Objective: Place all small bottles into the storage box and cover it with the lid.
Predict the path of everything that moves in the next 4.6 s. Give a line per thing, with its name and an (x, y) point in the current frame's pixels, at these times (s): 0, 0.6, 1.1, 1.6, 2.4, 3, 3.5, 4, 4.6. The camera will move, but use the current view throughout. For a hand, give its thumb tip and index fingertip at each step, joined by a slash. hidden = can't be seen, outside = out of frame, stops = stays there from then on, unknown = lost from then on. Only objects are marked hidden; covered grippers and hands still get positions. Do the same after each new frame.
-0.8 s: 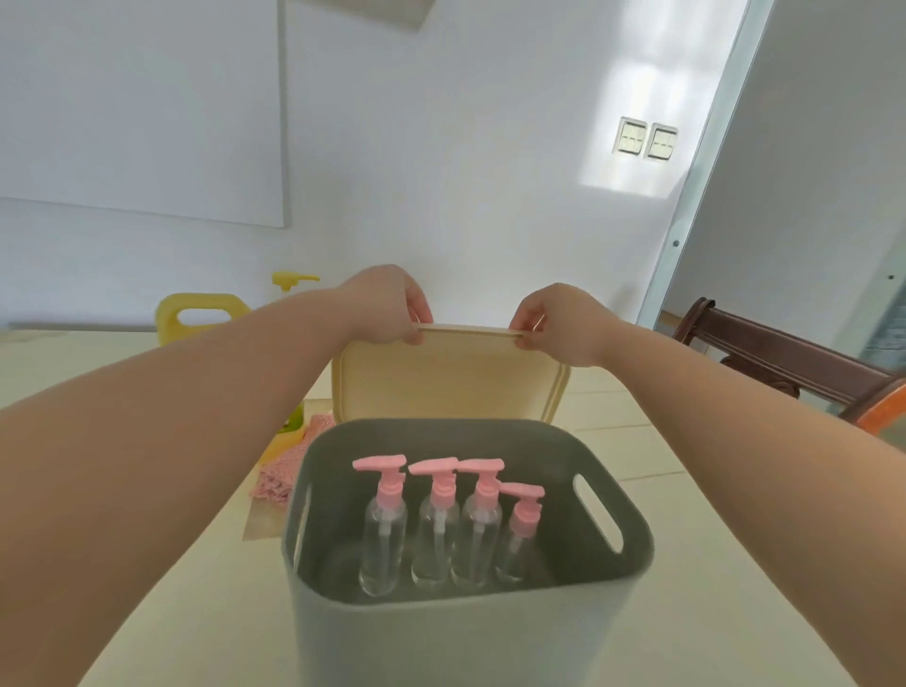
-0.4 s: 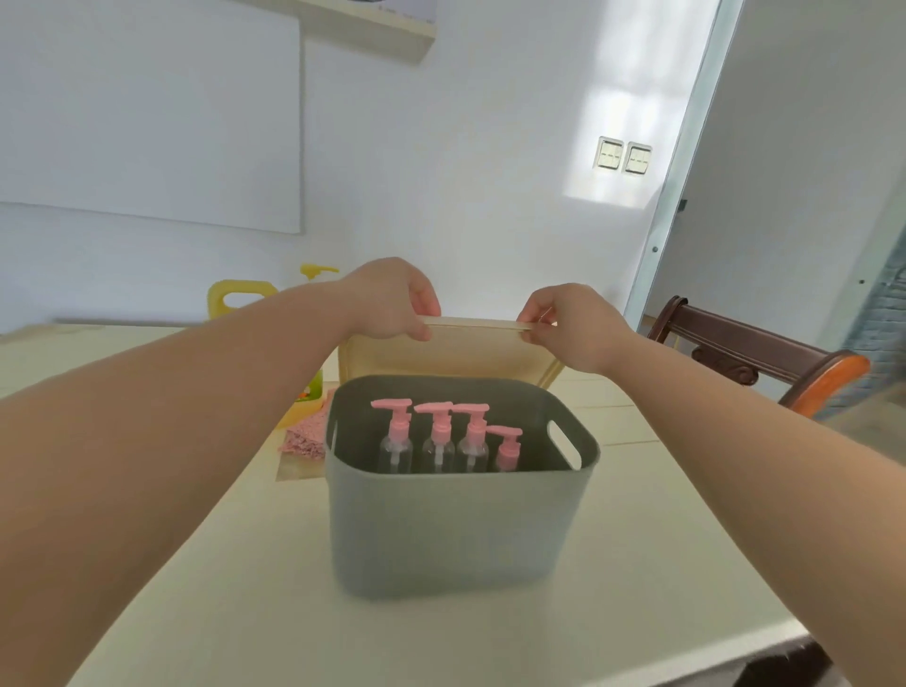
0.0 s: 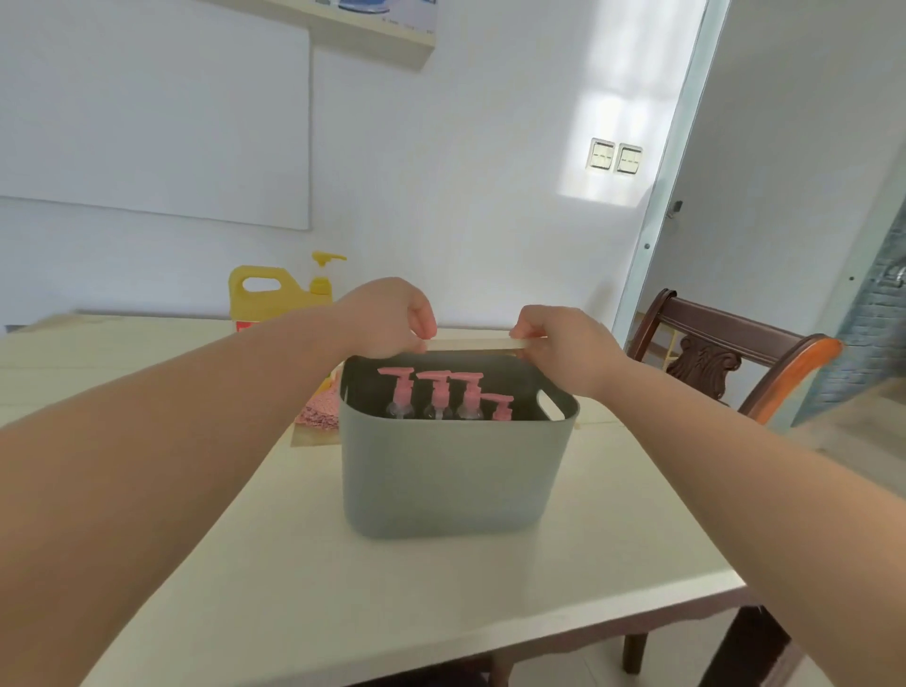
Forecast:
beige plastic lid: (464, 344) (468, 378) (466, 382) (462, 378) (457, 376) (460, 377) (464, 362) (456, 379) (457, 388)
left hand: (429, 341)/(433, 335) (450, 385)/(435, 353) (453, 375)/(426, 347) (429, 375)/(401, 337) (397, 329)/(376, 325) (406, 356)/(382, 352) (379, 336)/(367, 346) (360, 363)/(349, 370) (380, 375)/(359, 381)
right hand: (529, 342)/(518, 344) (534, 404)/(527, 392) (539, 352)/(533, 357) (529, 369)/(539, 353) (530, 377)/(535, 381) (536, 359)/(541, 351) (569, 370)/(558, 359) (555, 374)/(545, 361) (552, 386)/(543, 391)

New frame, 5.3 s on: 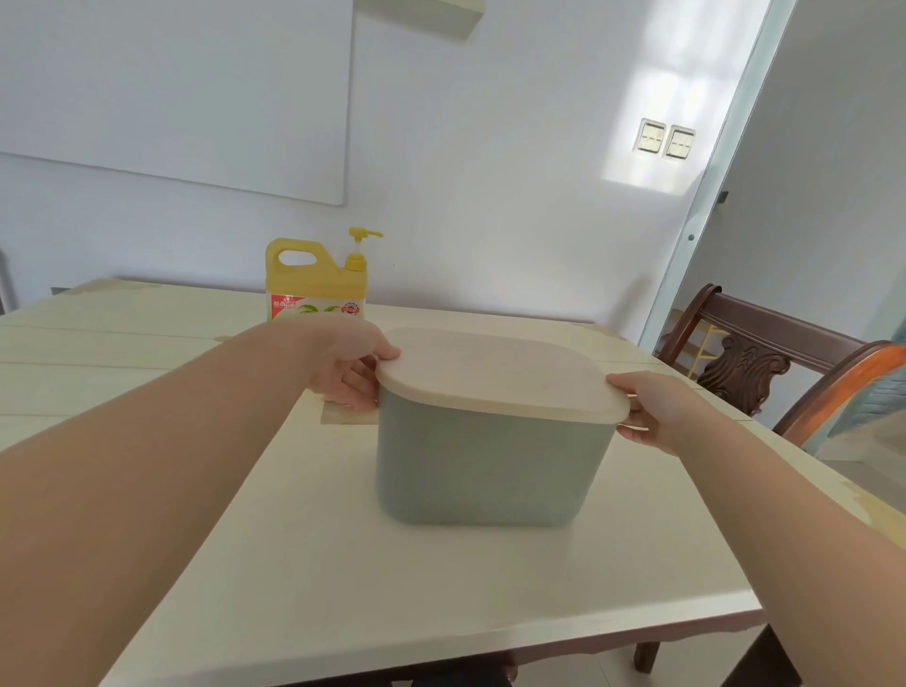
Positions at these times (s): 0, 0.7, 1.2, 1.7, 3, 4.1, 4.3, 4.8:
beige plastic lid: (500, 373) (535, 327) (496, 299) (476, 301) (473, 303) (473, 303) (473, 303) (464, 300)
gray-green storage box: (491, 455) (527, 392) (491, 353) (470, 351) (469, 355) (469, 355) (469, 355) (462, 348)
pink cloth: (355, 391) (355, 391) (355, 391) (355, 391) (361, 388) (551, 356) (542, 382) (528, 373)
left hand: (396, 361)/(385, 374) (454, 312)/(438, 329) (425, 291)/(429, 291) (410, 293)/(407, 296) (345, 355)/(346, 353) (423, 292)/(410, 280) (421, 295)/(411, 283) (418, 293)/(398, 280)
right hand: (608, 385)/(605, 389) (629, 337)/(625, 340) (575, 313)/(566, 313) (548, 312)/(539, 313) (368, 383)/(382, 389) (556, 355)/(560, 354) (555, 383)/(561, 376) (538, 311)/(524, 315)

